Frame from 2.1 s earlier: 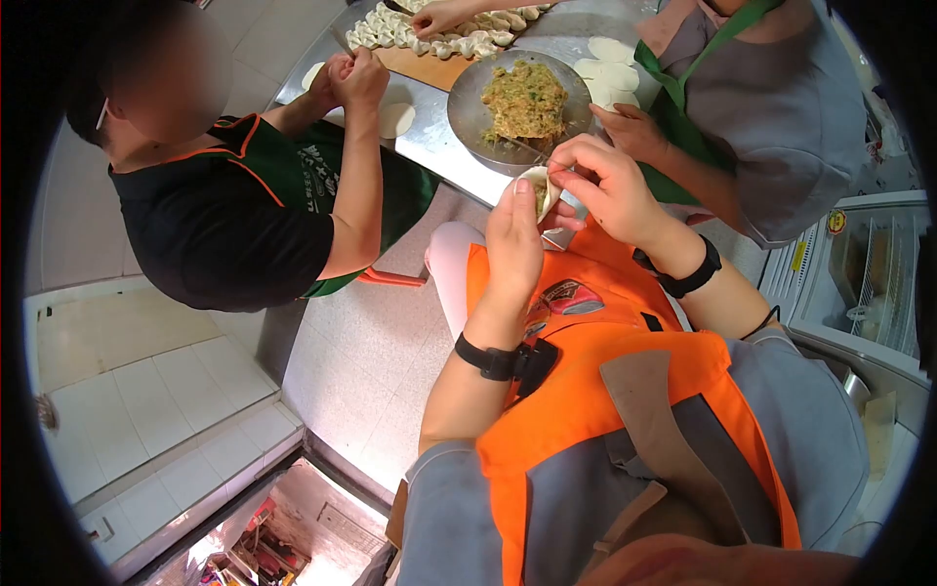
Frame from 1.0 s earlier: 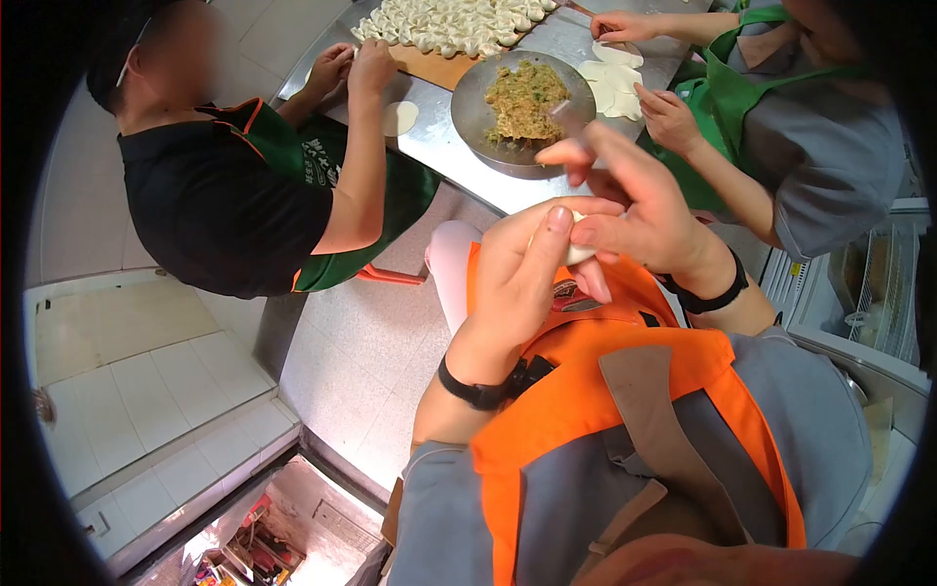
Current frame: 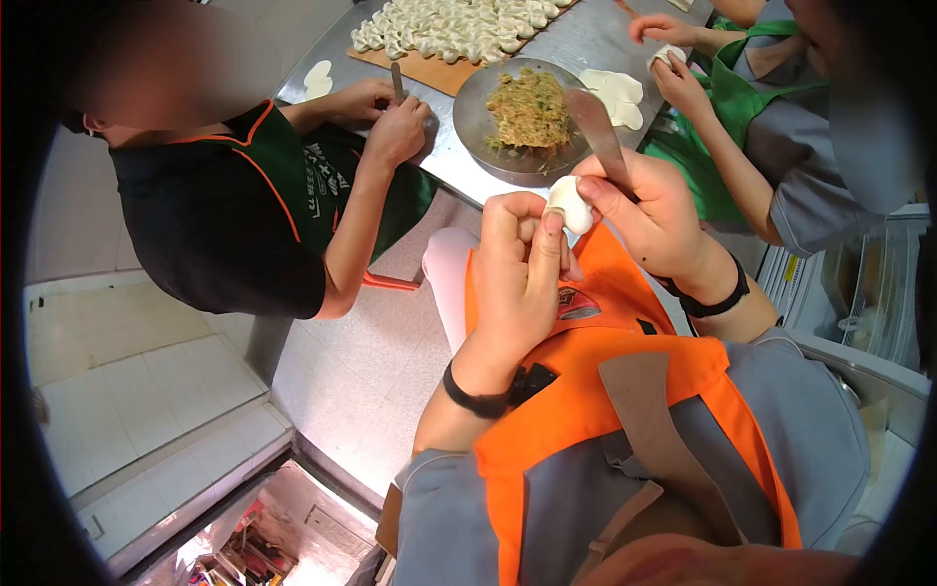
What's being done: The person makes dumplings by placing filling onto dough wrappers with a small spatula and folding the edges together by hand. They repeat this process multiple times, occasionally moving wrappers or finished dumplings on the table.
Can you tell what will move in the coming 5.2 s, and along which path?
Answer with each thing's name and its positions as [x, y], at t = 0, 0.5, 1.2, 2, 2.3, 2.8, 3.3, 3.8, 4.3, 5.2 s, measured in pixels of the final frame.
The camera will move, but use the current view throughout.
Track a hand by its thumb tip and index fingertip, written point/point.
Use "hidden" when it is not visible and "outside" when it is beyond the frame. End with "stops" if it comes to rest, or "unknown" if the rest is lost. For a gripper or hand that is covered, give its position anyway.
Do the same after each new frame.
small metal spatula: [600, 135] [487, 51] outside [613, 133] [578, 195] [606, 140] [562, 147] [549, 153] [544, 147] [542, 167]
dumpling wrapper with filling: [570, 205] [483, 76] [521, 18] hidden hidden hidden hidden hidden hidden hidden
pile of round dough wrappers: [613, 97] [613, 97] [613, 97] [616, 143] [591, 184] [576, 180] stops
dumpling wrapper with filling: hidden hidden hidden hidden hidden [537, 197] [541, 205] [524, 199] [517, 183] [504, 177]
left hand: [552, 217]/[548, 212] [467, 174]/[469, 154] [509, 196]/[519, 191] [566, 232]/[578, 235] [551, 206]/[562, 211] [528, 196]/[516, 184] [540, 199]/[545, 192] [508, 182]/[529, 179] [495, 161]/[518, 162] [475, 167]/[503, 153]
right hand: [583, 186]/[577, 184] [489, 66]/[493, 66] [513, 18]/[527, 23] [604, 163]/[600, 156] [569, 216]/[564, 207] [597, 169]/[604, 175] [585, 169]/[582, 158] [576, 162]/[563, 155] [576, 161]/[563, 150] [582, 184]/[566, 171]

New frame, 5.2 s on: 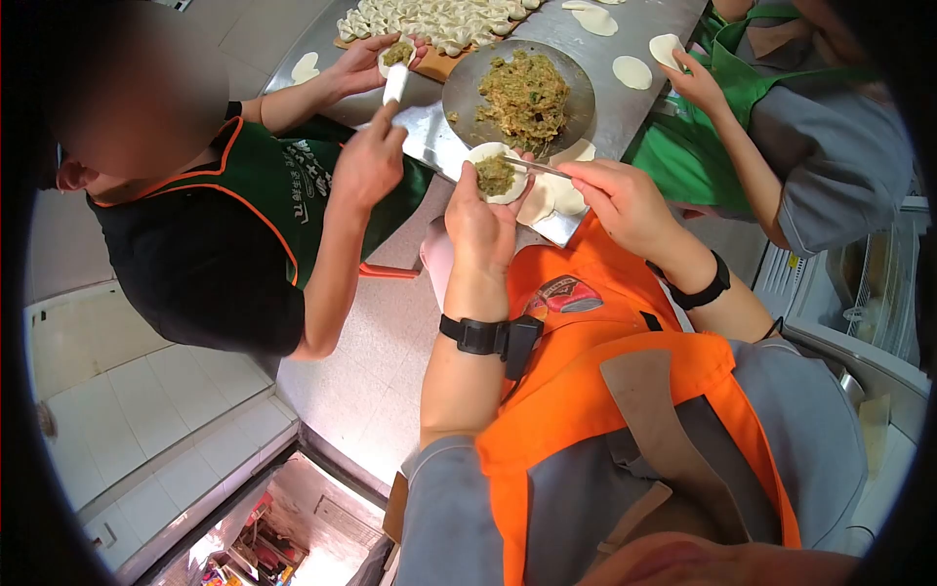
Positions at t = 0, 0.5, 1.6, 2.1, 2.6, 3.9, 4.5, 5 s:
small metal spatula: [536, 167] [546, 150] [543, 171] [553, 168] [538, 188] [616, 146] [575, 237] [580, 175]
dumpling wrapper with filling: [496, 174] [505, 173] [511, 173] [504, 176] [503, 166] [555, 215] [594, 298] [569, 253]
left hand: [465, 166]/[494, 148] [476, 163]/[507, 150] [483, 162]/[511, 146] [479, 160]/[504, 154] [472, 162]/[508, 143] [574, 208]/[574, 178] [573, 255]/[606, 275] [544, 209]/[560, 175]
right hand: [581, 184]/[563, 170] [592, 175]/[578, 157] [590, 192]/[579, 179] [594, 187]/[580, 185] [586, 204]/[571, 196] [582, 193]/[584, 189] [590, 267]/[578, 243] [573, 224]/[571, 228]

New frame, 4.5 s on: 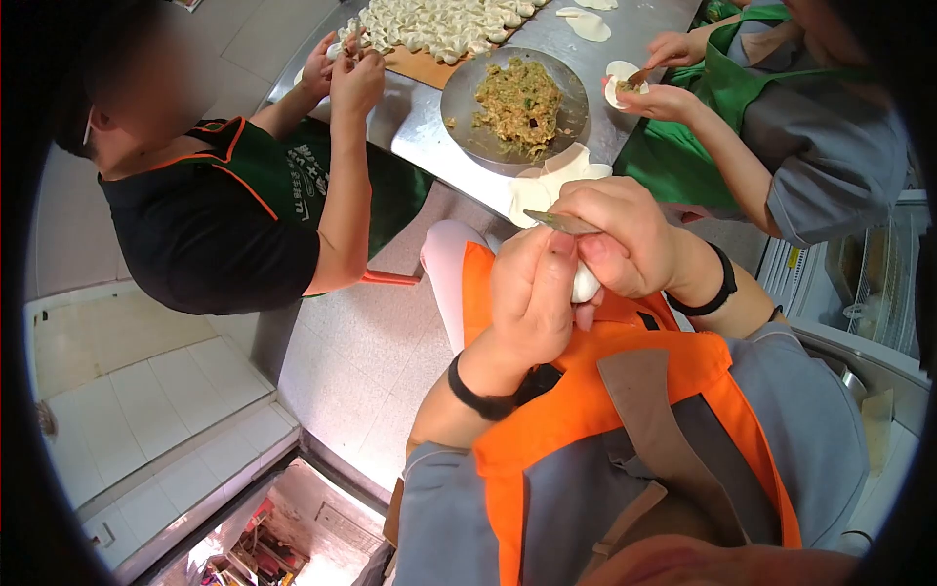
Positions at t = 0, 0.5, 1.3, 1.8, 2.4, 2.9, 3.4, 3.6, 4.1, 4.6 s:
small metal spatula: [562, 223] [565, 164] [469, 60] hidden hidden [620, 157] [616, 141] [599, 145] [522, 209] [544, 148]
dumpling wrapper with filling: [583, 281] [557, 239] [485, 120] [413, 51] hidden hidden hidden hidden hidden hidden
dumpling wrapper with filling: hidden hidden hidden hidden hidden [591, 187] [594, 200] [564, 188] [528, 217] [530, 176]
left hand: [560, 239]/[595, 260] [531, 195]/[548, 167] [470, 172]/[474, 158] [483, 201]/[488, 200] [521, 194]/[512, 179] [570, 195]/[573, 172] [604, 206]/[597, 198] [564, 178]/[567, 173] [505, 185]/[539, 190] [502, 157]/[528, 154]
right hand: [577, 251]/[566, 229] [560, 211]/[559, 216] [484, 101]/[497, 109] [413, 44]/[414, 39] [499, 57]/[506, 54] [607, 178]/[610, 179] [607, 171]/[605, 176] [590, 185]/[582, 182] [558, 208]/[552, 196] [578, 153]/[559, 145]

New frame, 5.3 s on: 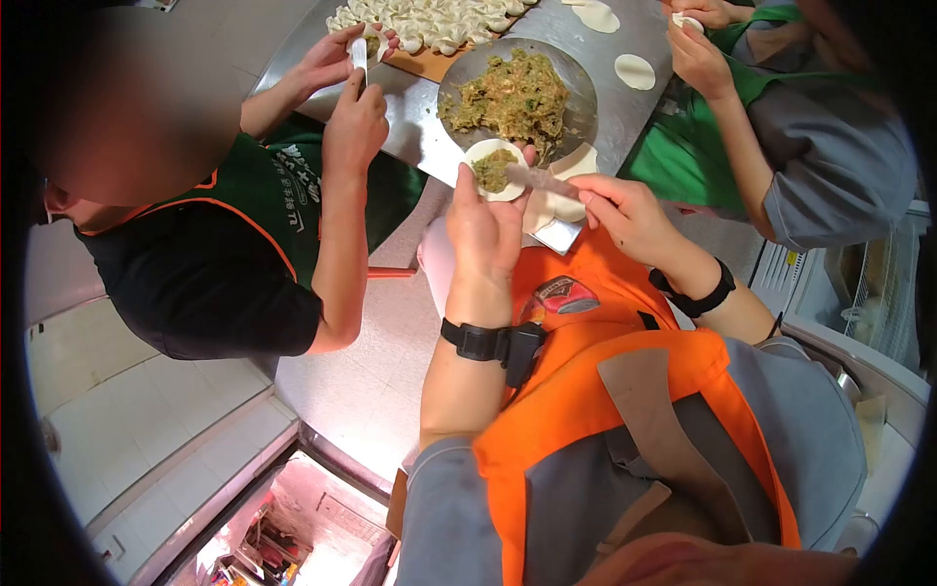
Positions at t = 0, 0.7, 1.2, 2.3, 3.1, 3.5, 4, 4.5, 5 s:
small metal spatula: [542, 180] [533, 177] [544, 194] [618, 180] [576, 283] [578, 264] [528, 157] [403, 24] hidden
dumpling wrapper with filling: [495, 170] [519, 178] [497, 193] [554, 252] [586, 344] [565, 315] [524, 245] [436, 44] [426, 34]
left hand: [463, 167]/[499, 144] [484, 166]/[521, 155] [464, 184]/[503, 165] [573, 249]/[565, 210] [575, 312]/[592, 308] [542, 279]/[557, 217] [510, 245]/[501, 240] [483, 207]/[494, 196] [479, 217]/[483, 211]
right hand: [583, 199]/[569, 189] [591, 199]/[567, 179] [586, 218]/[581, 208] [580, 228]/[580, 220] [577, 310]/[570, 285] [570, 285]/[565, 280] [533, 224]/[527, 225] [430, 41]/[440, 37] [425, 34]/[435, 28]

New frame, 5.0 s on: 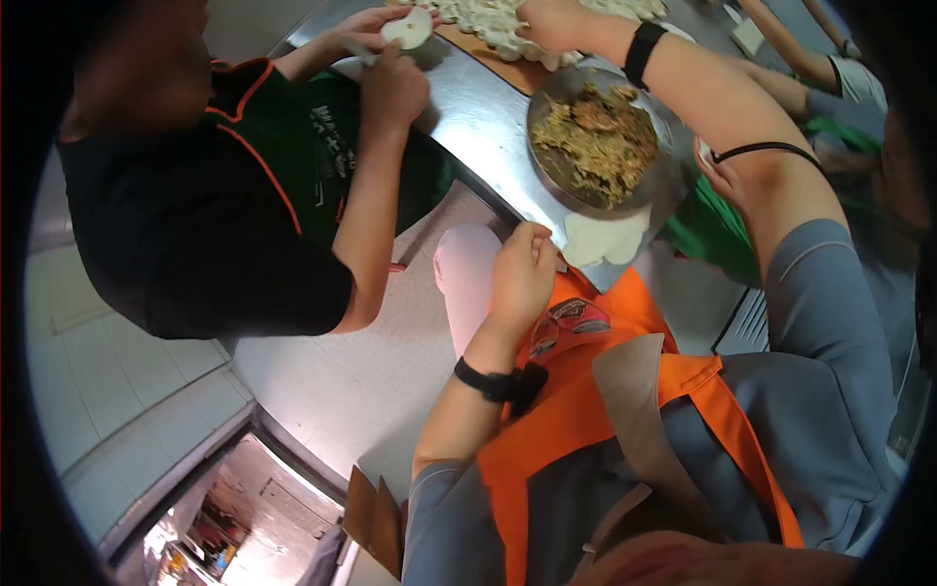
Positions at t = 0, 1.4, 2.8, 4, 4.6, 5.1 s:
small metal spatula: hidden [668, 214] [638, 196] [623, 234] [648, 236] [632, 234]
dumpling wrapper with filling: hidden [639, 269] [611, 263] [594, 229] [577, 233] [611, 235]
left hand: [548, 244]/[549, 238] [638, 262]/[634, 253] [614, 245]/[627, 242] [572, 205]/[597, 205] [555, 215]/[584, 208] [593, 206]/[617, 211]
right hand: [525, 31]/[534, 28] [651, 256]/[639, 245] [664, 224]/[659, 212] [658, 261]/[649, 244] [675, 262]/[666, 244] [673, 259]/[663, 251]

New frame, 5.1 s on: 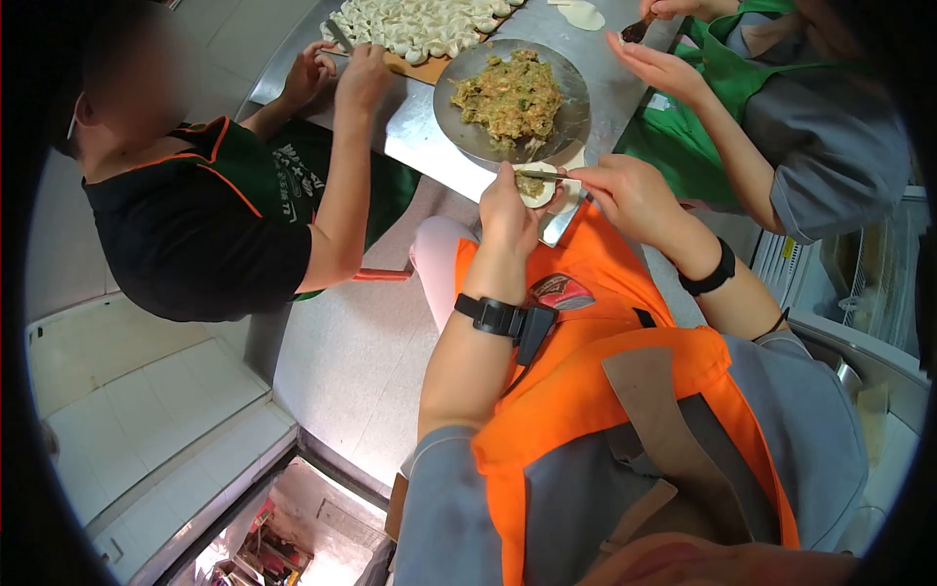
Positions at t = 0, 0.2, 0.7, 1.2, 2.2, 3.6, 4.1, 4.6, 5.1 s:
small metal spatula: [542, 174] [552, 171] [537, 156] [600, 152] [569, 261] [484, 33] [512, 91] [532, 141] [584, 148]
dumpling wrapper with filling: [533, 185] [520, 186] [542, 208] [547, 232] [592, 322] [495, 73] [440, 61] hidden hidden
left hand: [504, 161]/[533, 160] [493, 171]/[524, 165] [536, 196]/[562, 190] [575, 235]/[564, 205] [574, 286]/[595, 271] [453, 188]/[494, 194] [184, 330]/[220, 375] [200, 416]/[304, 523] [560, 205]/[562, 204]
right hand: [595, 187]/[583, 182] [588, 196]/[579, 184] [573, 187]/[567, 178] [579, 211]/[581, 202] [580, 282]/[585, 262] [500, 60]/[506, 62] [435, 58]/[442, 50] [558, 141]/[569, 139] [580, 160]/[588, 161]

